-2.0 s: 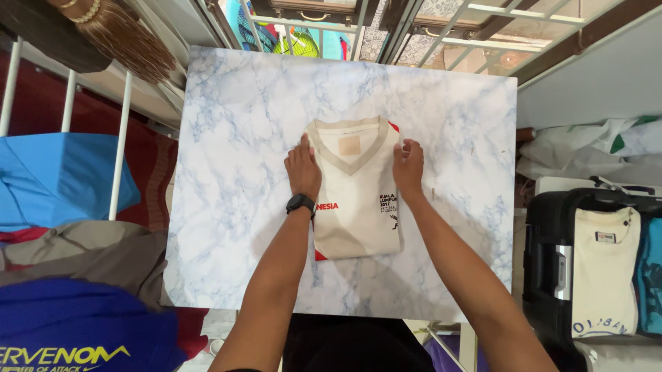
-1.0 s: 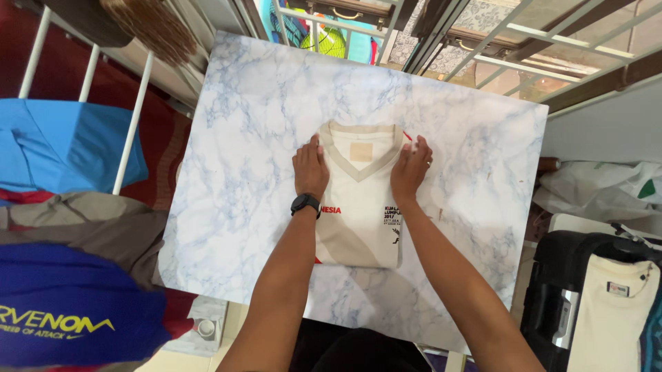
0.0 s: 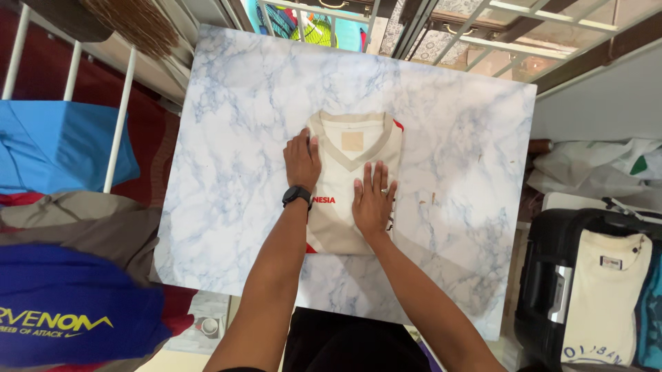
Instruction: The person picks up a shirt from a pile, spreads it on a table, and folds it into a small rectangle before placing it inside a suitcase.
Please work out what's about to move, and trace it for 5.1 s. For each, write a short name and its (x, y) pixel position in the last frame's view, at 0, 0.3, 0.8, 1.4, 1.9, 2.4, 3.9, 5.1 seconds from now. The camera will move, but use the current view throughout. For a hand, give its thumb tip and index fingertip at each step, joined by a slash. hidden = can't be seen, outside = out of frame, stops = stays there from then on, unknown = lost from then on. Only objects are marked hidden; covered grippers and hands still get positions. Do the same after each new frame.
folded white V-neck jersey with red lettering: (351, 186) (351, 186) (344, 188) (350, 200) (398, 210) (468, 239) (648, 341) outside
left hand: (315, 140)/(308, 129) (314, 147)/(306, 136) (316, 168)/(304, 167) (337, 190)/(325, 176) (393, 206)/(385, 180) (471, 242)/(472, 215) outside/(652, 317) outside/(654, 262)
right hand: (356, 183)/(369, 164) (360, 182)/(372, 164) (370, 171)/(387, 166) (368, 194)/(369, 185) (416, 210)/(420, 194) (482, 239)/(485, 224) outside outside

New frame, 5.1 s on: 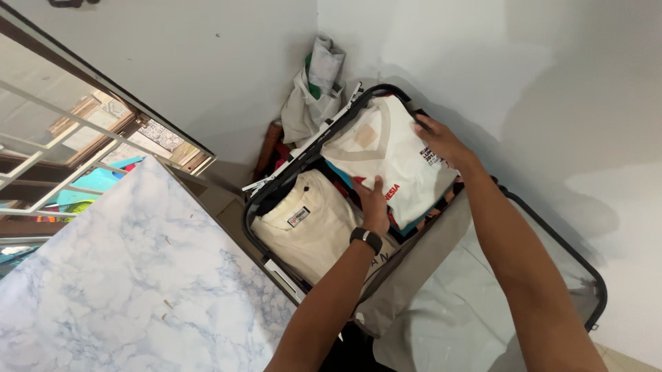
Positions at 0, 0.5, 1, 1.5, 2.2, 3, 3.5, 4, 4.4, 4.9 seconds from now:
folded white V-neck jersey with red lettering: (393, 162) (389, 162) (391, 162) (390, 160) (410, 168) stops
left hand: (379, 176)/(354, 174) (408, 212)/(397, 205) (405, 216)/(401, 219) (393, 210)/(383, 214) (367, 176)/(350, 142) (371, 178)/(353, 143) (365, 179)/(352, 147) (344, 186)/(334, 167) (345, 196)/(339, 180) (337, 206)/(333, 187)
right hand: (414, 127)/(419, 118) (431, 172)/(432, 164) (442, 174)/(448, 168) (447, 157)/(448, 137) (374, 140)/(382, 114) (409, 145)/(421, 134) (447, 164)/(453, 157) (425, 167)/(431, 161) (428, 174)/(435, 168) (434, 175)/(442, 166)

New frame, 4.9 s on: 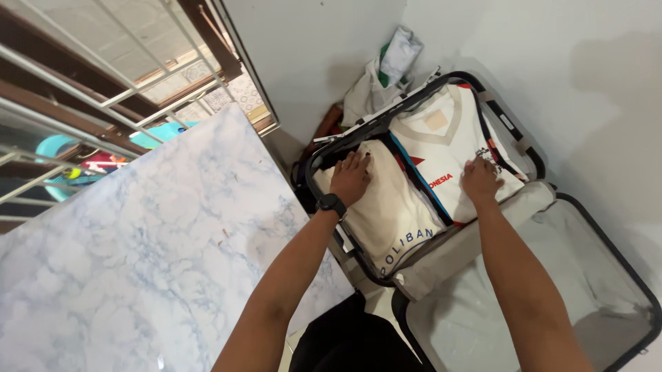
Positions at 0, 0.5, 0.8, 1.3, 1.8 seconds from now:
left hand: (368, 175)/(368, 156) (368, 180)/(364, 161) (365, 184)/(362, 168) (343, 201)/(336, 173) (251, 226)/(231, 207)
right hand: (467, 164)/(476, 157) (473, 159)/(486, 143) (473, 161)/(487, 144) (415, 164)/(432, 140) (333, 166)/(351, 145)

